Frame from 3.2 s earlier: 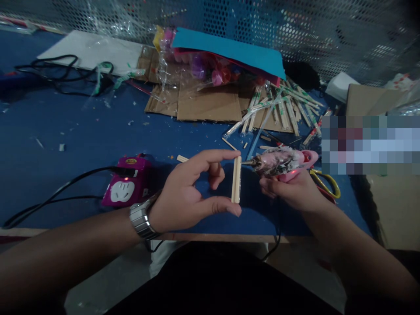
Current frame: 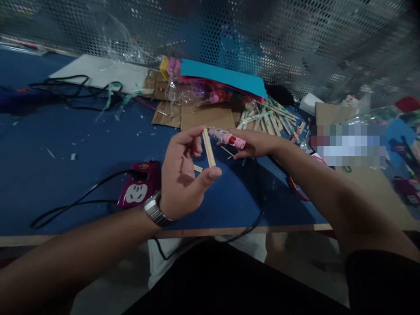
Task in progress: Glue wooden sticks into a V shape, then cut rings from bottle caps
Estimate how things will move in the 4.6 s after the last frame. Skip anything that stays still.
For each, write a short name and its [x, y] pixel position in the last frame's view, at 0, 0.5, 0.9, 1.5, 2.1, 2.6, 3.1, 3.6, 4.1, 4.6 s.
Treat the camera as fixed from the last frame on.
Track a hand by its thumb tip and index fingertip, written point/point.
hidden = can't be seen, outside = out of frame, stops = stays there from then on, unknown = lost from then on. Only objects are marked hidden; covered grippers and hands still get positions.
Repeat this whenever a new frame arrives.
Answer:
pink hot glue gun: [230, 139] [230, 138] [278, 137] [296, 167] [293, 169] [290, 170] stops
panel of glued wooden sticks: [209, 149] [211, 151] [228, 163] [241, 179] stops
single wooden stick: [227, 151] [227, 151] [232, 138] [249, 179] [247, 182] [245, 182] stops
left hand: [222, 176]/[206, 128] [226, 180]/[210, 131] [239, 191]/[226, 143] [245, 203]/[242, 160] [249, 209]/[245, 163] [248, 209]/[246, 162] [249, 207]/[248, 162] [248, 207]/[246, 163] [245, 200]/[242, 165] [246, 198]/[244, 166]
right hand: [234, 159]/[220, 142] [235, 159]/[221, 140] [243, 166]/[241, 142] [252, 203]/[269, 184] [249, 205]/[250, 179] [246, 202]/[253, 187] unknown

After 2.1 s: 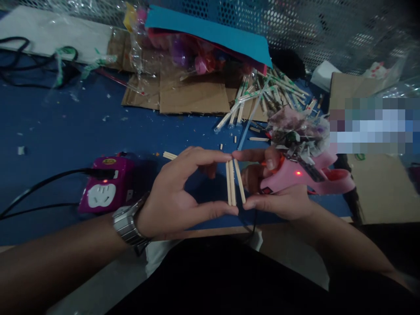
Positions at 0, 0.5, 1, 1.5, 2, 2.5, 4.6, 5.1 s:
pink hot glue gun: [302, 166] [298, 166] [297, 167] [296, 169] [299, 171] [298, 171] hidden [286, 166]
left hand: [239, 219]/[235, 158] [238, 217]/[237, 157] [240, 215]/[239, 157] [238, 215]/[236, 157] [235, 205]/[232, 161] stops
right hand: [240, 211]/[243, 177] [237, 206]/[247, 186] unknown

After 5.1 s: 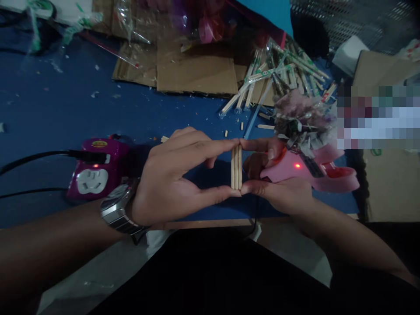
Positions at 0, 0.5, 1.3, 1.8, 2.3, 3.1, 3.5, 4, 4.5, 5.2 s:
pink hot glue gun: [304, 157] [310, 151] [295, 151] [292, 153] [293, 154] [286, 151] [282, 153] [281, 151] [283, 151] [273, 150]
panel of glued wooden sticks: [236, 167] [237, 170] [246, 177] [241, 175] [242, 174] [241, 175] [240, 175] [240, 173] [241, 176] [239, 172]
left hand: [243, 197]/[253, 149] [240, 195]/[248, 144] [243, 201]/[250, 153] [233, 186]/[249, 153] [238, 192]/[249, 152] [243, 197]/[249, 154] stops
right hand: [232, 188]/[257, 179] [245, 185]/[265, 163] [248, 175]/[258, 163] [236, 185]/[250, 166] [238, 180]/[251, 165] [234, 182]/[247, 167] [233, 186]/[241, 176] [233, 187]/[243, 177] [233, 192]/[244, 187] [233, 194]/[238, 175]

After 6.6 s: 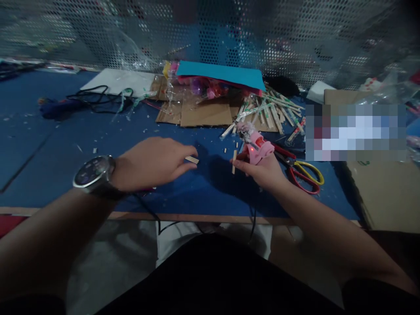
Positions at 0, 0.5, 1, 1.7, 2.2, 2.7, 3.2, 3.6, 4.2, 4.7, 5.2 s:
pink hot glue gun: [255, 145] [253, 144] [255, 144] [256, 145] [274, 139] [266, 141] [264, 140] [264, 140] [268, 139] [274, 139] [272, 152]
panel of glued wooden sticks: [234, 161] [235, 159] [236, 158] [236, 159] [244, 152] [238, 156] [239, 153] [239, 153] [241, 152] [242, 157] [238, 169]
panel of glued wooden sticks: [190, 159] [190, 159] [192, 160] [194, 163] [229, 177] [221, 173] [218, 163] [218, 162] [218, 162] [223, 167] [223, 171]
left hand: [195, 166]/[194, 161] [185, 159]/[190, 159] [188, 162]/[193, 162] [192, 165]/[194, 165] [232, 182]/[227, 182] [227, 173]/[221, 170] [222, 160]/[228, 168] [220, 156]/[227, 166] [221, 159]/[227, 161] [225, 166]/[227, 171] [229, 173]/[233, 177]
right hand: [230, 164]/[242, 154] [231, 160]/[242, 153] [231, 160]/[243, 152] [231, 161]/[243, 152] [239, 154]/[252, 142] [238, 154]/[244, 149] [241, 151]/[245, 152] [239, 152]/[245, 151] [241, 152]/[250, 151] [242, 159]/[253, 155] [237, 171]/[251, 168]

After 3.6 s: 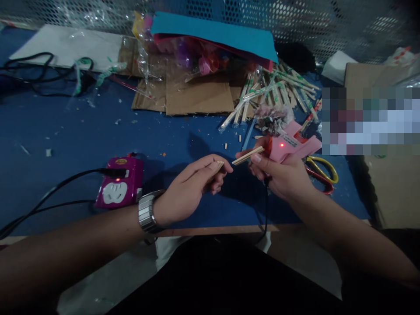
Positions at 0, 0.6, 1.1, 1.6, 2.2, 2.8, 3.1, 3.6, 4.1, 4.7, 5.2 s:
pink hot glue gun: [285, 139] [289, 137] [302, 140] [298, 159] [294, 164] [286, 142] [284, 147] [282, 149] [278, 149] [283, 141] [286, 139]
panel of glued wooden sticks: [248, 155] [250, 153] [253, 162] [247, 179] [240, 178] [240, 175] [236, 178] [236, 178] [238, 179] [244, 168] [246, 165]
panel of glued wooden sticks: [219, 165] [219, 165] [226, 171] [227, 180] [225, 179] [219, 178] [219, 182] [219, 181] [219, 181] [218, 172] [228, 173]
left hand: [222, 160]/[232, 172] [224, 163]/[231, 163] [229, 171]/[231, 177] [237, 186]/[240, 187] [233, 182]/[231, 190] [233, 183]/[226, 174] [235, 190]/[228, 176] [237, 191]/[230, 180] [236, 193]/[233, 182] [232, 180]/[234, 168] [227, 166]/[222, 161]
right hand: [249, 155]/[255, 152] [251, 155]/[261, 152] [254, 166]/[268, 159] [247, 183]/[266, 178] [240, 183]/[257, 178] [249, 167]/[260, 158] [245, 173]/[257, 162] [241, 176]/[252, 162] [239, 177]/[249, 163] [245, 169]/[259, 154] [249, 164]/[261, 150]

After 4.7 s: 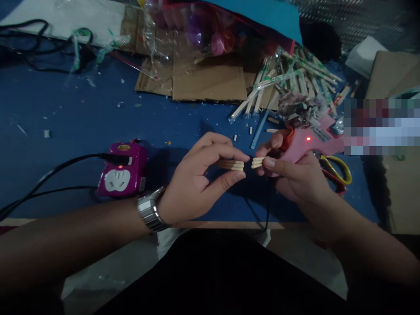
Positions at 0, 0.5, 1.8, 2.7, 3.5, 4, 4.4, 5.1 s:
pink hot glue gun: [308, 134] [312, 132] [310, 132] [308, 132] [303, 134] [304, 134] [299, 135] [306, 134]
panel of glued wooden sticks: [231, 164] [240, 167] [240, 162] [234, 161] [225, 169] [228, 164] [235, 176] [243, 173]
left hand: [245, 175]/[248, 162] [240, 159]/[233, 153] [240, 162]/[235, 157] [231, 153]/[243, 150] [229, 170]/[236, 164] [233, 163]/[241, 153] [249, 175]/[240, 177] [250, 173]/[247, 177]
right hand: [261, 163]/[276, 148] [265, 158]/[278, 144] [266, 155]/[276, 142] [263, 156]/[274, 144] [259, 159]/[271, 146] [260, 158]/[271, 147] [257, 158]/[268, 147] [260, 162]/[272, 145]

